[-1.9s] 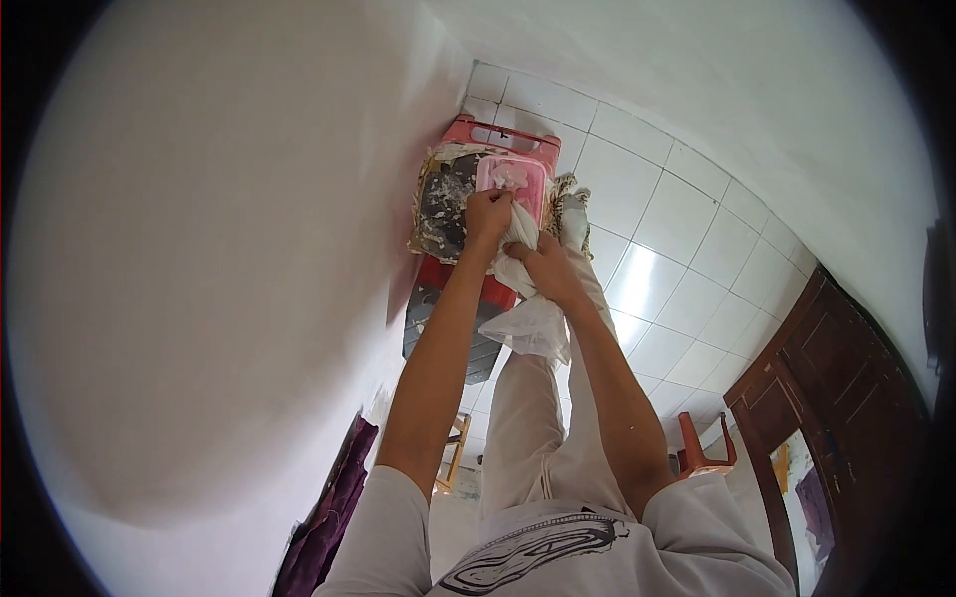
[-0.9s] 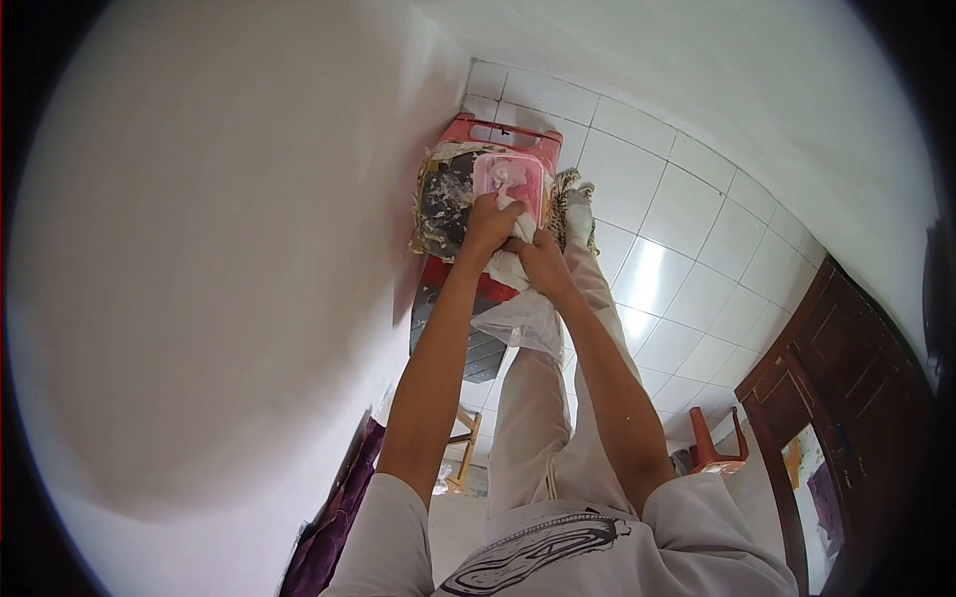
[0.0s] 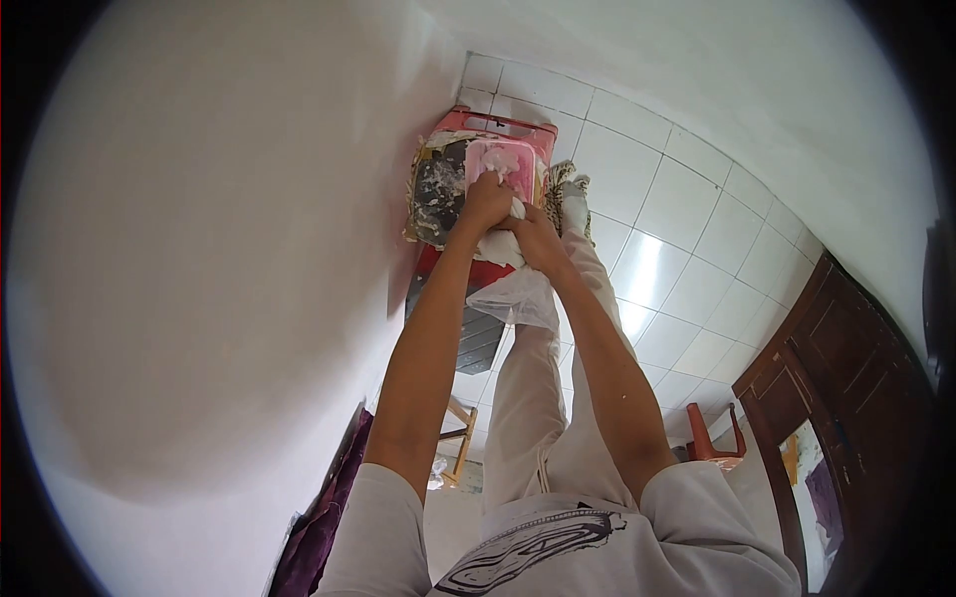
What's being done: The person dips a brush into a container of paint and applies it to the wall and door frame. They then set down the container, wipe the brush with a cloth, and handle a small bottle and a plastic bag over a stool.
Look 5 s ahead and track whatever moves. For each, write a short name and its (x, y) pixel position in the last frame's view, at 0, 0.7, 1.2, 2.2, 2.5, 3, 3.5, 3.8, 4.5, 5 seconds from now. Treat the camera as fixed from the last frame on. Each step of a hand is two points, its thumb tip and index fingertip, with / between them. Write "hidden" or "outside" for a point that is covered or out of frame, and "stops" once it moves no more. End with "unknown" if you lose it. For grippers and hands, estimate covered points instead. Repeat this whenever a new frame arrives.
right hand: (502, 223)/(503, 220) (490, 221)/(483, 219) (495, 216)/(491, 216) (492, 219)/(488, 217) (504, 219)/(494, 220) (501, 219)/(494, 218) (497, 214)/(493, 213) (496, 220)/(498, 214) (492, 214)/(495, 212) (491, 222)/(492, 219)

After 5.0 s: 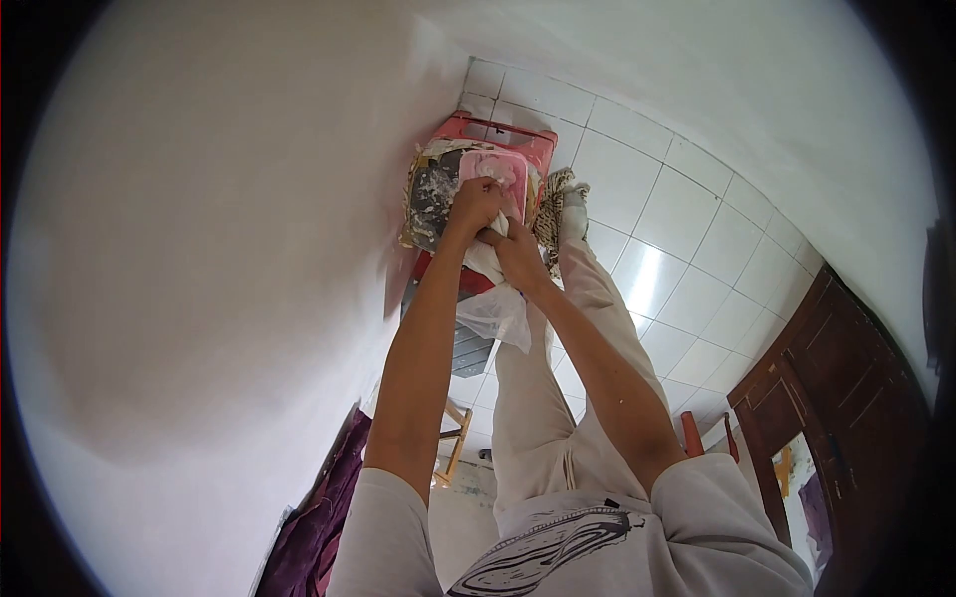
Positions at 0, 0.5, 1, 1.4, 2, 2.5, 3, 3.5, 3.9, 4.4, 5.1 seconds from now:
plastic bag of white paint: (484, 257) (483, 259) (488, 261) (488, 265) (490, 261) (512, 231) (500, 241) (439, 241) (432, 226) (447, 208) (442, 208)
left hand: (497, 184)/(495, 186) (499, 185)/(494, 180) (498, 187)/(493, 180) (492, 189)/(490, 198) (489, 191)/(483, 192) (500, 164)/(496, 162) (484, 176)/(484, 171) (406, 194)/(408, 188) (405, 197)/(408, 192) (421, 218)/(419, 211) (396, 362)/(400, 351)
right hand: (482, 234)/(484, 229) (479, 233)/(480, 229) (480, 238)/(479, 230) (484, 245)/(483, 232) (479, 245)/(486, 231) (503, 216)/(510, 204) (481, 228)/(493, 218) (425, 248)/(434, 221) (418, 238)/(428, 206) (452, 280)/(453, 254) (446, 358)/(438, 342)

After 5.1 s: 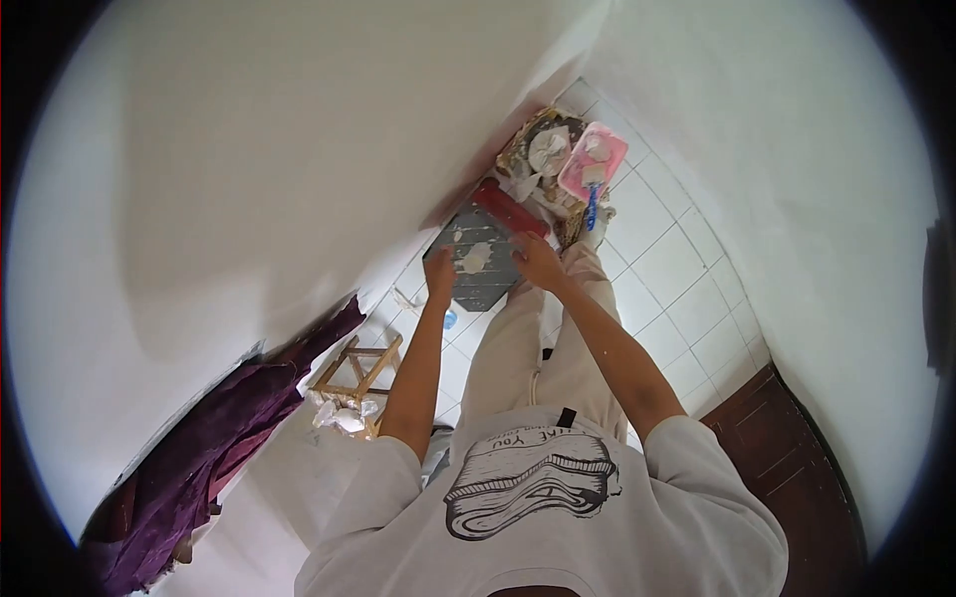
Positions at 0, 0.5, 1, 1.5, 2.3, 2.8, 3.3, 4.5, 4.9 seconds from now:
small clear plastic cup: (476, 258) (471, 263) (499, 248) (606, 178) (623, 166) (621, 164) (623, 165) (623, 166) (625, 181)
left hand: (452, 246)/(452, 244) (447, 253)/(466, 253) (470, 243)/(488, 238) (573, 182)/(584, 176) (599, 176)/(606, 175) (603, 173)/(606, 177) (605, 174)/(607, 179) (602, 174)/(608, 179) (593, 183)/(604, 186)
right hand: (516, 250)/(515, 235) (479, 276)/(466, 251) (505, 265)/(497, 235) (600, 192)/(611, 163) (618, 175)/(626, 154) (616, 174)/(624, 156) (618, 175)/(624, 157) (618, 176)/(625, 157) (618, 192)/(630, 171)

